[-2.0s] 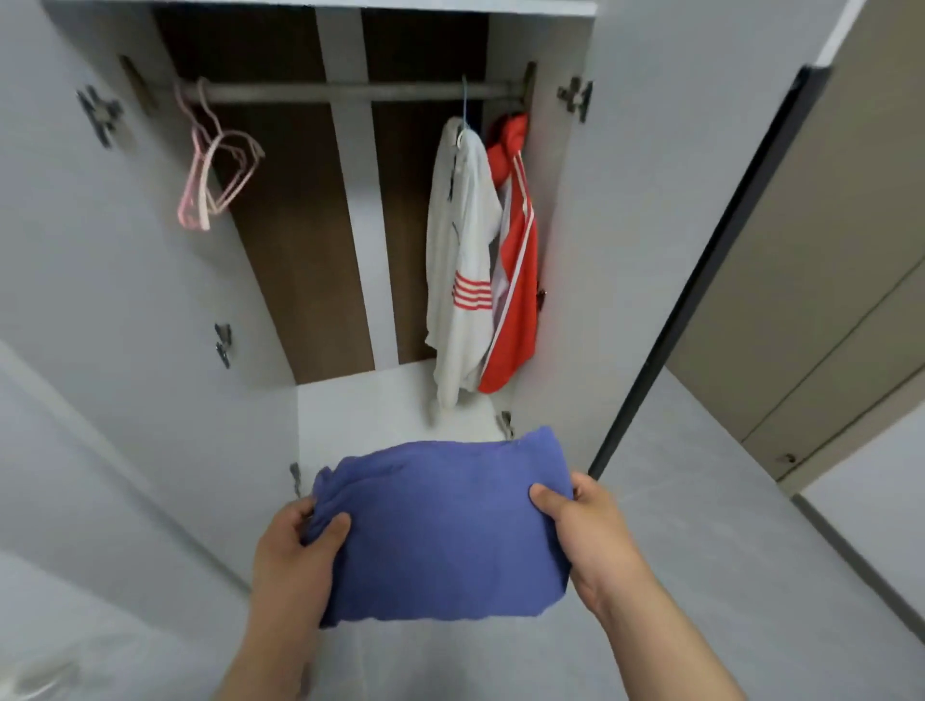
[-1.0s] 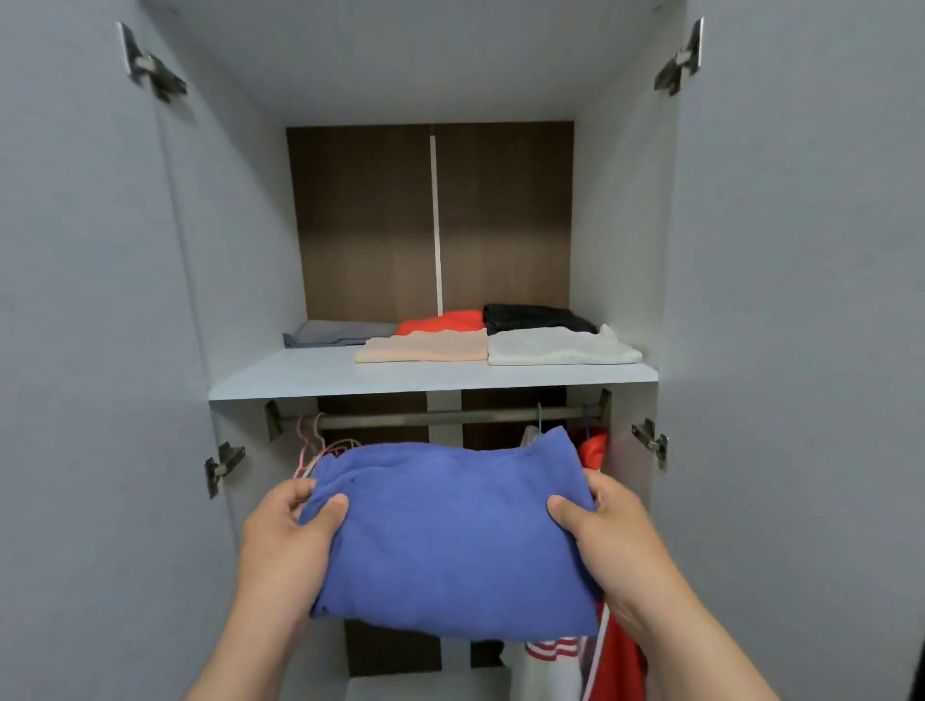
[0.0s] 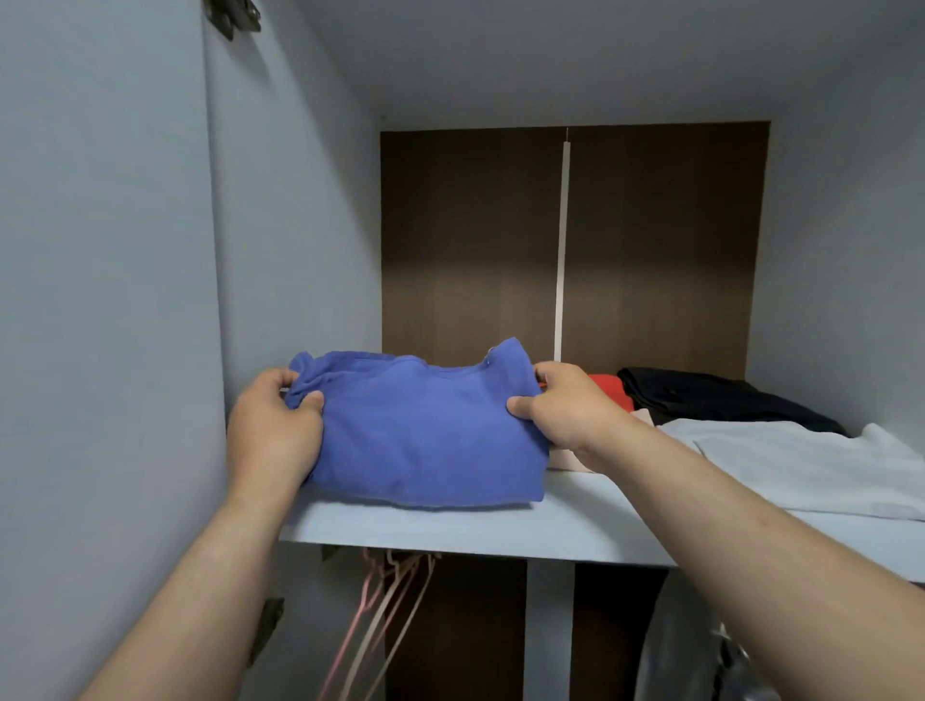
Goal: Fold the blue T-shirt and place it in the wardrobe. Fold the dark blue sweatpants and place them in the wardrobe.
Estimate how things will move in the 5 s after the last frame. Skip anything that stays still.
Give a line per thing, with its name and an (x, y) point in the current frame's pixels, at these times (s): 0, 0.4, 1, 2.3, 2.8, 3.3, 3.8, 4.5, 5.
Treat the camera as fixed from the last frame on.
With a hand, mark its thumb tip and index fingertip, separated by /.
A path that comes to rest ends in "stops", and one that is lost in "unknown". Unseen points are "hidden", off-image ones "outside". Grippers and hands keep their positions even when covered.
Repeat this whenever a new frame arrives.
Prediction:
blue T-shirt: (419, 429) (419, 395) (411, 427) (418, 429) (421, 424) (417, 426) hidden hidden hidden
left hand: (308, 397)/(312, 396) (331, 351)/(333, 322) (410, 429)/(386, 427) (416, 428)/(398, 412) (416, 424)/(399, 413) (419, 418)/(415, 392) outside unknown
right hand: (515, 403)/(515, 399) (480, 379)/(473, 373) (461, 426)/(449, 424) (441, 433)/(445, 420) (446, 432)/(447, 424) (616, 444)/(629, 439) outside unknown

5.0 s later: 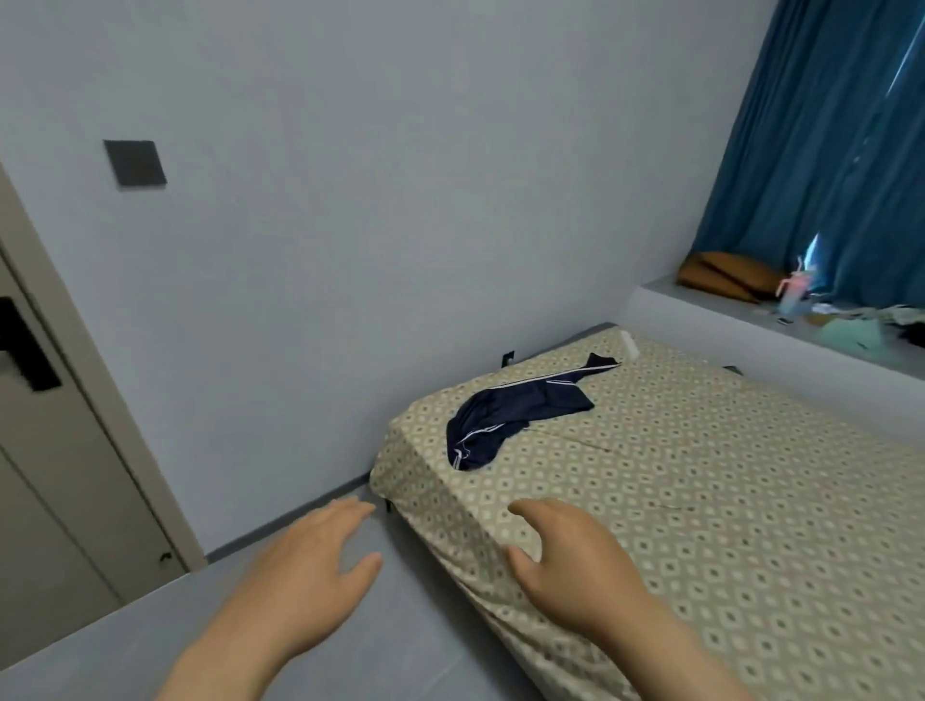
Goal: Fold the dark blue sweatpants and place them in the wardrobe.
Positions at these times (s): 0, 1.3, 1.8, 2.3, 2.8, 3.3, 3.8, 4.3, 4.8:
dark blue sweatpants with white stripes: (517, 405) (500, 387) (499, 390) (526, 354) (585, 264) (631, 205) (644, 178) (647, 155) (630, 135)
left hand: (381, 540)/(374, 484) (454, 421)/(456, 423) (461, 433)/(468, 424) (495, 369)/(498, 369) (559, 198)/(565, 206) (604, 105)/(603, 116) (614, 87)/(617, 111) (617, 73)/(623, 75) (643, 43)/(669, 48)
right hand: (503, 539)/(504, 498) (470, 438)/(474, 439) (480, 434)/(473, 425) (553, 331)/(549, 337) (653, 234)/(646, 232) (742, 136)/(738, 144) (761, 80)/(752, 106) (753, 72)/(742, 69) (661, 53)/(663, 52)

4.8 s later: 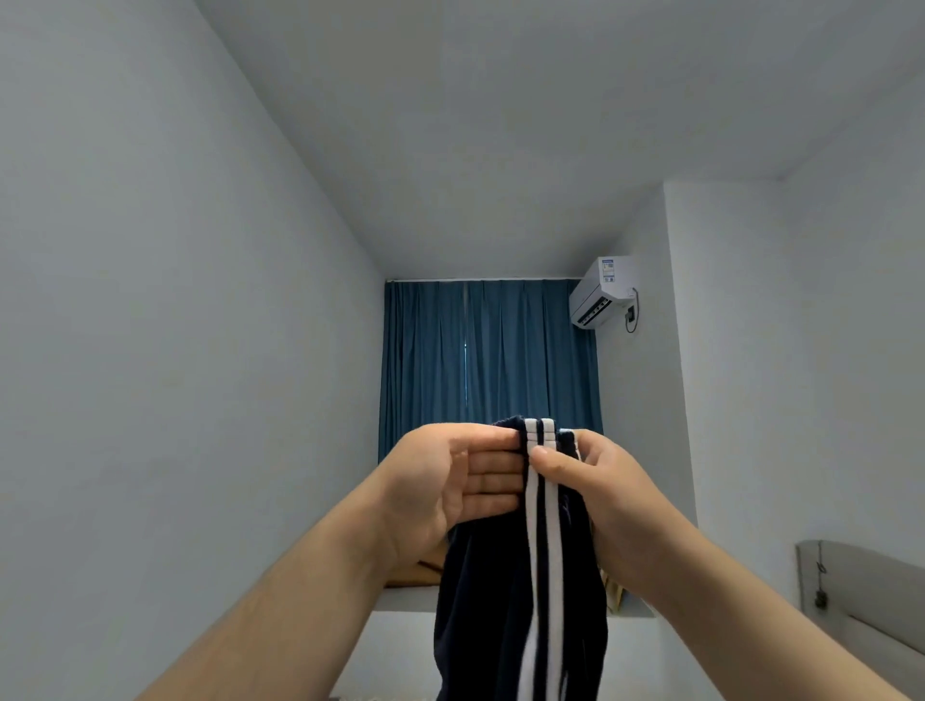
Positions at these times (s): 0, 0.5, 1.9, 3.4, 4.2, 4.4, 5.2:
dark blue sweatpants with white stripes: (520, 585) (489, 607) outside outside outside outside outside
left hand: (493, 436)/(534, 445) (452, 509)/(468, 509) outside outside outside outside outside
right hand: (527, 451)/(521, 448) (540, 513)/(502, 484) (380, 588)/(400, 610) outside outside outside outside

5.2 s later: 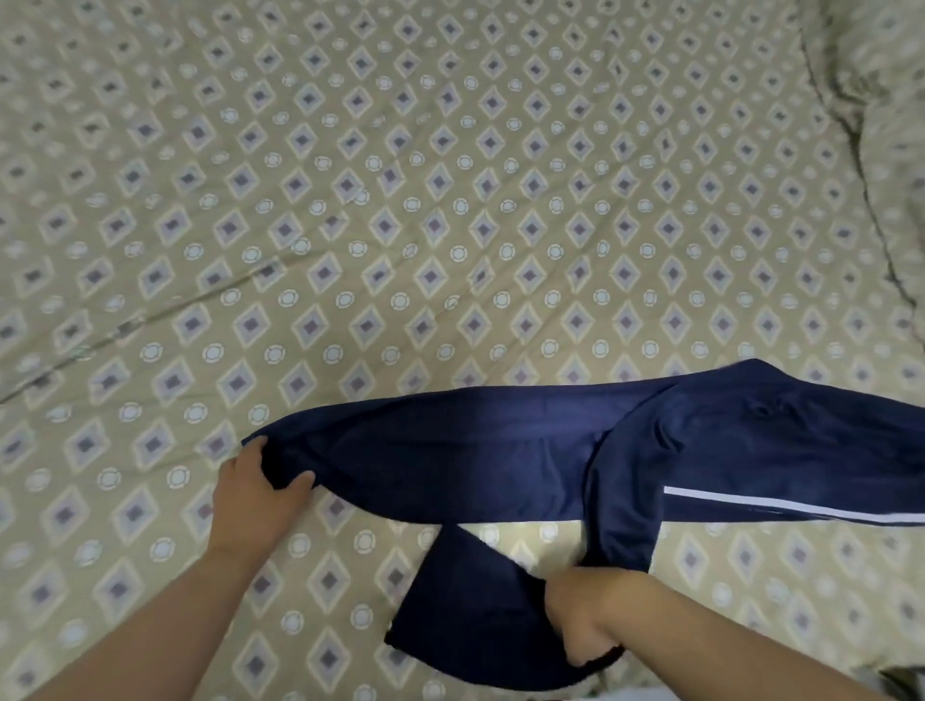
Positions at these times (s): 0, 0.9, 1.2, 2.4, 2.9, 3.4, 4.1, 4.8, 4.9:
dark blue sweatpants with white stripes: (585, 455) (568, 451) (548, 464) (558, 432) (541, 438) (529, 440) (514, 425) stops
left hand: (310, 474)/(279, 443) (269, 468)/(266, 481) (227, 508)/(213, 532) (435, 497)/(422, 432) (533, 663)/(517, 610) (351, 462)/(336, 488) (265, 350)/(246, 319) (177, 418)/(170, 440) (179, 445)/(173, 465)
right hand: (571, 641)/(579, 637) (455, 506)/(456, 496) (437, 531)/(441, 538) (615, 489)/(585, 463) (564, 421)/(564, 437) (555, 399)/(560, 408) (543, 354)/(558, 331) (529, 476)/(523, 470) (527, 504)/(523, 498)

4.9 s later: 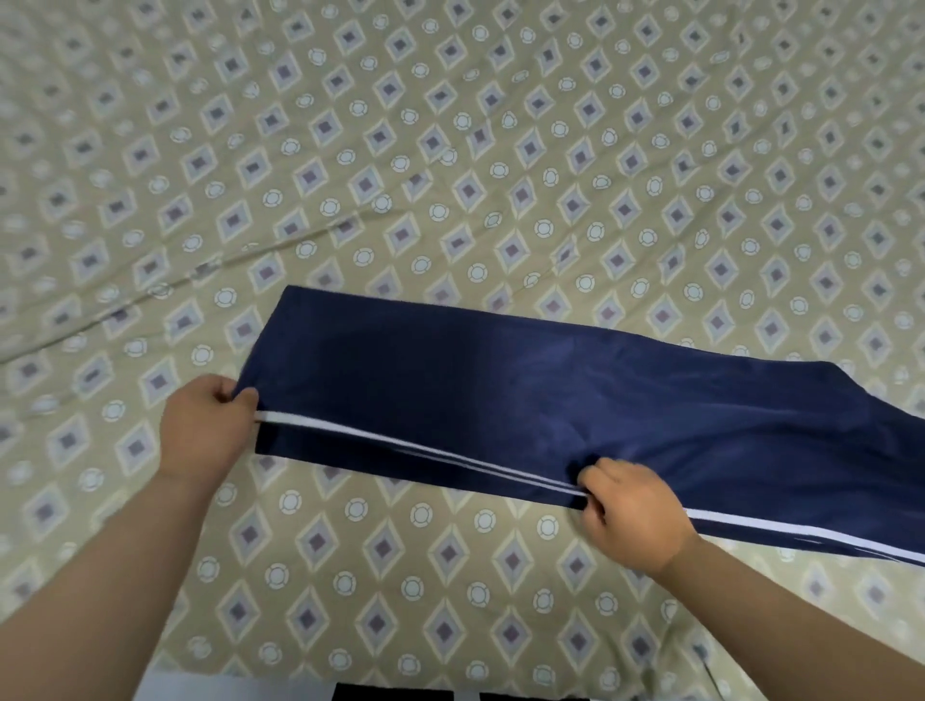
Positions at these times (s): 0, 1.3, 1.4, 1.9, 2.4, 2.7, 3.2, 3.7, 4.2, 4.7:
dark blue sweatpants with white stripes: (585, 415) (518, 411) (531, 416) (592, 421) (620, 428) (652, 434) (639, 438) (639, 437) (654, 450) (600, 430)
left hand: (247, 394)/(242, 412) (174, 340)/(169, 322) (266, 363)/(268, 344) (475, 442)/(493, 412) (433, 454)/(406, 415) (479, 448)/(423, 406) (401, 384)/(411, 391) (451, 385)/(445, 398) (499, 392)/(483, 405) (439, 359)/(442, 364)
right hand: (593, 500)/(586, 492) (579, 466)/(600, 416) (565, 466)/(582, 416) (493, 403)/(479, 403) (643, 434)/(650, 443) (735, 444)/(739, 465) (741, 467)/(764, 491) (802, 465)/(795, 481) (856, 481)/(857, 502) (794, 461)/(776, 469)

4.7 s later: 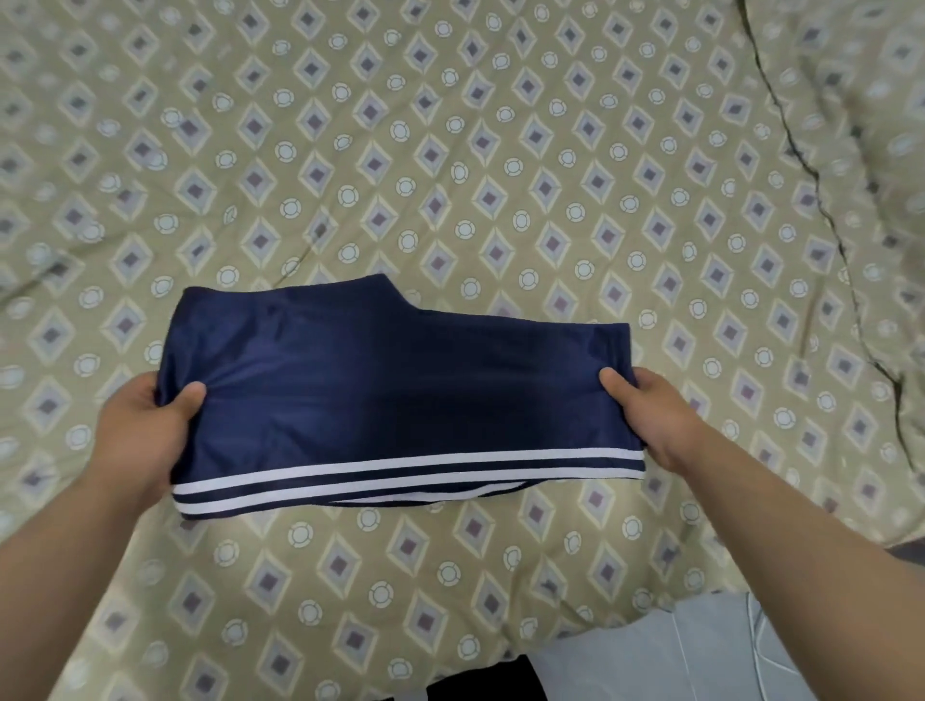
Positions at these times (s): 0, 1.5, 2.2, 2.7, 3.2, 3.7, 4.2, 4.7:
dark blue sweatpants with white stripes: (397, 402) (303, 402) (282, 416) (274, 415) (291, 413) stops
left hand: (197, 383)/(202, 387) (289, 384)/(310, 389) (207, 402)/(210, 369) (209, 406)/(163, 348) (311, 447)/(255, 370) (211, 401)/(165, 400) (202, 401)/(206, 401) (204, 410)/(210, 409)
right hand: (600, 370)/(592, 382) (281, 444)/(301, 387) (326, 438)/(353, 368) (313, 417)/(336, 366) (357, 395)/(379, 370) (371, 393)/(393, 374) (374, 394)/(384, 401) (373, 391)/(385, 401)

